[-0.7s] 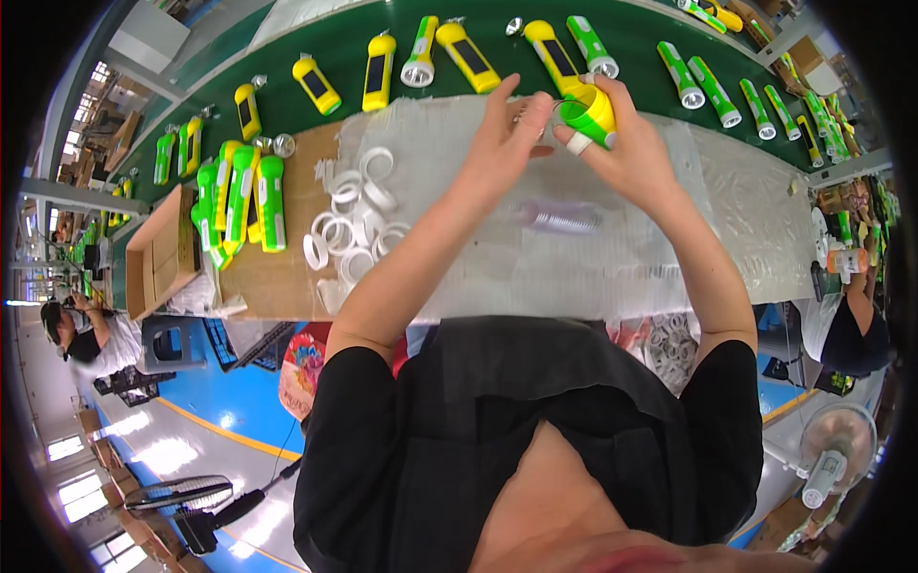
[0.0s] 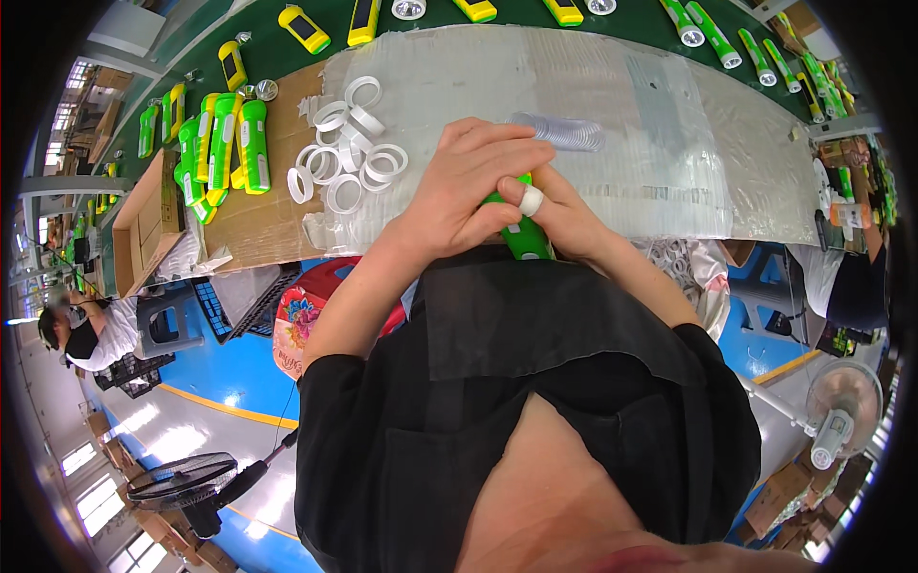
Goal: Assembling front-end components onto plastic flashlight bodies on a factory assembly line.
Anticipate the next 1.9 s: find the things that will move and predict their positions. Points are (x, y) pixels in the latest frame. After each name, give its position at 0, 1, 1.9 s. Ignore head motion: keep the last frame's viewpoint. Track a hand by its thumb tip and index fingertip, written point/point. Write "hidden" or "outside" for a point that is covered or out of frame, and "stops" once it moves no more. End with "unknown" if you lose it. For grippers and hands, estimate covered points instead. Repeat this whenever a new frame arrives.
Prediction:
green and yellow flashlight body: (521, 222) (533, 208) (455, 126)
silver reflector cup: hidden (526, 158) (443, 80)
white plastic ring: (363, 92) (363, 92) (386, 42)
left hand: (516, 185)/(547, 152) (513, 168)/(534, 140) (387, 67)/(374, 45)
right hand: (500, 179)/(482, 155) (523, 165)/(500, 149) (429, 91)/(420, 69)

